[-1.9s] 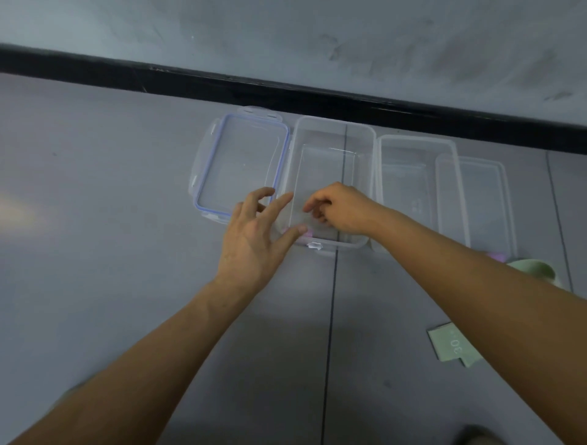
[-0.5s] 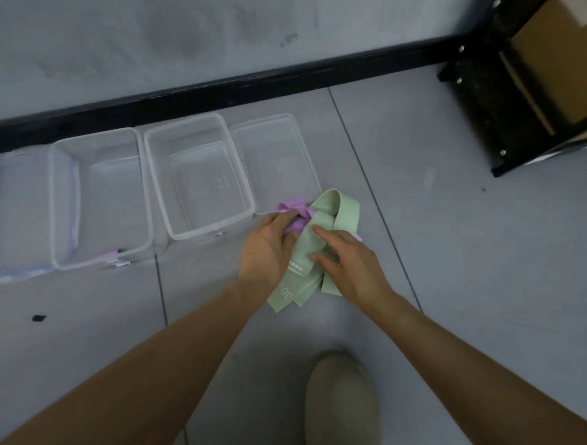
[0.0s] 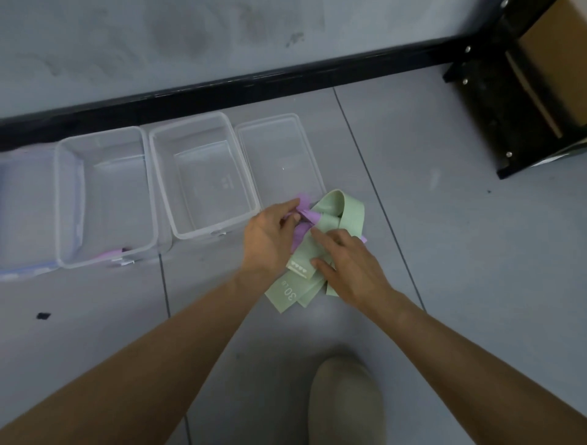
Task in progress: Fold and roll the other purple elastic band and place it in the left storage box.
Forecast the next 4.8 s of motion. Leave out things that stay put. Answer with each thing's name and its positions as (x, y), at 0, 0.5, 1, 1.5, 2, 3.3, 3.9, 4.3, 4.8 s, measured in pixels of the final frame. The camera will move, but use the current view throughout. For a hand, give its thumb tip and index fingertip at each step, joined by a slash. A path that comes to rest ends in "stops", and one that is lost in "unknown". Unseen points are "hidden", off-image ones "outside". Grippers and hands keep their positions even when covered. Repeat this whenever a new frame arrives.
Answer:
purple elastic band: (305, 209) (276, 192) (260, 203) (202, 267) (156, 315) (173, 289) (171, 310) (181, 351) (191, 335)
left hand: (294, 215)/(298, 203) (276, 217)/(279, 191) (251, 232)/(262, 200) (177, 254)/(176, 246) (88, 316)/(91, 310) (114, 320)/(94, 329) (104, 367)/(103, 373) outside (205, 413)/(194, 410)
right hand: (315, 259)/(315, 230) (332, 252)/(333, 237) (265, 218)/(266, 210) (193, 252)/(199, 263) (195, 305)/(204, 307) (231, 256)/(244, 266) (230, 254)/(228, 253) (189, 264)/(183, 260) (187, 262)/(181, 241)

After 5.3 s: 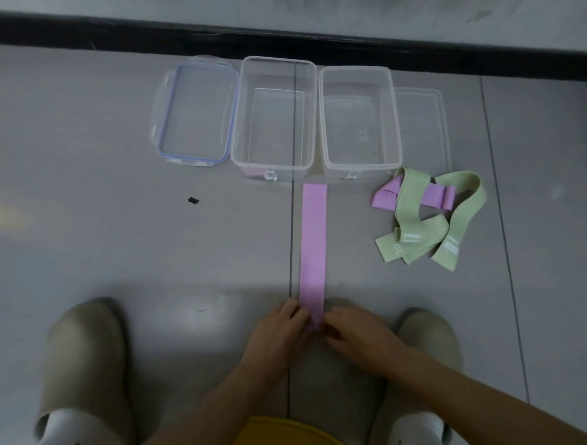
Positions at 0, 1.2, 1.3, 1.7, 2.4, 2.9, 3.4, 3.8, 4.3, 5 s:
left hand: (316, 329)/(307, 325) (309, 321)/(304, 321) (309, 322)/(303, 323) (307, 319)/(301, 319) (308, 315)/(304, 313) (310, 319)/(302, 317) (309, 313)/(302, 313) (309, 311)/(303, 311) (307, 311)/(300, 311) (308, 301)/(303, 303)
right hand: (321, 333)/(320, 326) (314, 323)/(319, 322) (314, 322)/(319, 318) (317, 325)/(320, 321) (316, 314)/(316, 313) (311, 311)/(318, 310) (313, 312)/(317, 309) (312, 308)/(319, 306) (313, 304)/(318, 303) (313, 300)/(317, 300)

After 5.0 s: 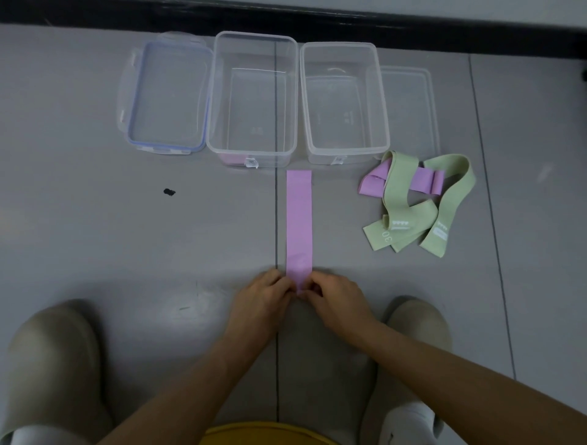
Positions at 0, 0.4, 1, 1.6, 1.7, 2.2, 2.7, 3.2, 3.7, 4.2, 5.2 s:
purple elastic band: (299, 230) (300, 228) (299, 223) (300, 226) (301, 227) (300, 226) (300, 223) (300, 224) (300, 218) (300, 216) (303, 211)
left hand: (294, 292)/(289, 294) (295, 291)/(290, 290) (296, 278)/(292, 280) (294, 282)/(289, 283) (293, 280)/(289, 282) (296, 279)/(288, 278) (297, 271)/(286, 275) (296, 272)/(288, 270) (292, 260)/(286, 262) (300, 259)/(291, 261) (294, 251)/(296, 248)
right hand: (300, 290)/(304, 290) (300, 288)/(305, 288) (304, 281)/(301, 279) (301, 284)/(304, 281) (301, 284)/(305, 282) (303, 276)/(305, 278) (303, 278)/(305, 274) (304, 271)/(311, 270) (305, 265)/(306, 262) (304, 260)/(309, 261) (308, 247)/(309, 246)

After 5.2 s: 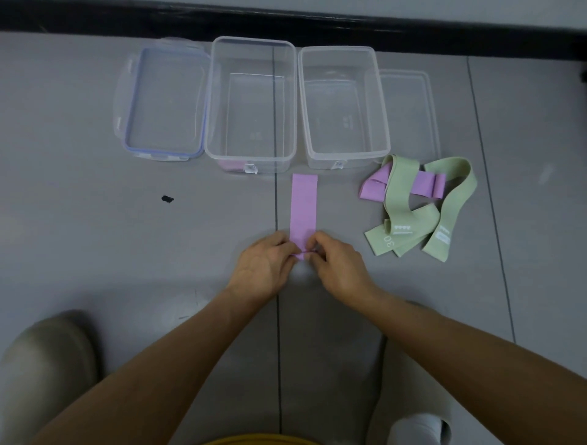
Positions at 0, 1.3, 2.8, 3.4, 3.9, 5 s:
left hand: (295, 258)/(296, 254) (292, 241)/(291, 237) (297, 239)/(292, 233) (292, 236)/(290, 231) (298, 242)/(290, 235) (291, 228)/(292, 225)
right hand: (309, 254)/(310, 252) (305, 246)/(309, 240) (305, 237)/(308, 234) (306, 240)/(308, 231) (305, 235)/(307, 229) (304, 231)/(305, 223)

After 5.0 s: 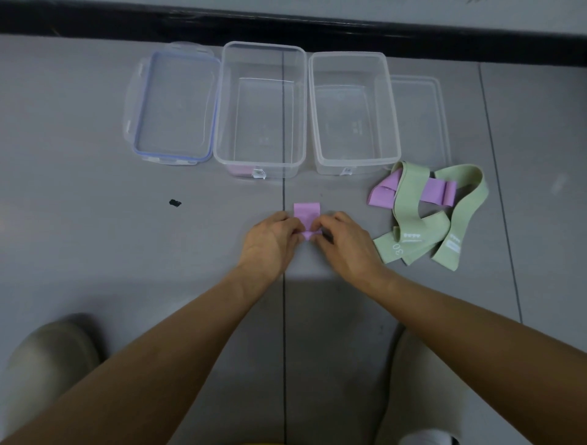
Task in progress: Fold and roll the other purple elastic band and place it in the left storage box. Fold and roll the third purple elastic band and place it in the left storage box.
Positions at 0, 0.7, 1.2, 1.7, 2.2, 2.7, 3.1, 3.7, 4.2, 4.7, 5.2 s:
purple elastic band: (307, 221) (308, 227) (309, 225) (312, 220) (293, 205) (283, 182) (266, 137) (268, 164) (272, 174) (273, 161) (273, 161)
left hand: (299, 234)/(299, 231) (297, 240)/(296, 231) (305, 234)/(301, 225) (302, 215)/(299, 214) (291, 212)/(288, 202) (278, 181)/(257, 193) (257, 147)/(243, 130) (247, 160)/(230, 122) (246, 160)/(231, 127) (253, 161)/(239, 123) (371, 164)/(364, 127)
right hand: (312, 238)/(313, 229) (313, 238)/(314, 231) (314, 228)/(312, 219) (309, 228)/(314, 216) (298, 206)/(301, 211) (280, 186)/(277, 175) (260, 140)/(264, 132) (262, 160)/(267, 161) (278, 149)/(266, 168) (275, 133)/(263, 129) (416, 141)/(407, 122)

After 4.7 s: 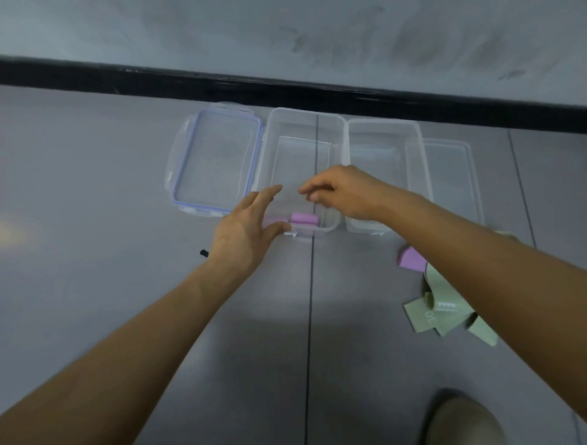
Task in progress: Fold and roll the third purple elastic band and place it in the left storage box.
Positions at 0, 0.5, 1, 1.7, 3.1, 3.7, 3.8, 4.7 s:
purple elastic band: (413, 260) (413, 260) (413, 260) (394, 250) (320, 303) (323, 279) (322, 277) (334, 297)
green elastic band: (442, 291) (442, 291) (442, 291) (448, 258) (468, 274) stops
left hand: (288, 223)/(278, 185) (412, 239)/(405, 201) (428, 272)/(432, 259) (435, 259)/(428, 254) (323, 320)/(316, 312) (280, 281)/(284, 278) (286, 281)/(288, 278) (317, 281)/(305, 260)
right hand: (312, 196)/(299, 191) (459, 219)/(450, 200) (479, 285)/(474, 263) (439, 305)/(433, 277) (351, 298)/(359, 294) (392, 291)/(377, 286) (389, 291)/(378, 288) (391, 349)/(401, 360)

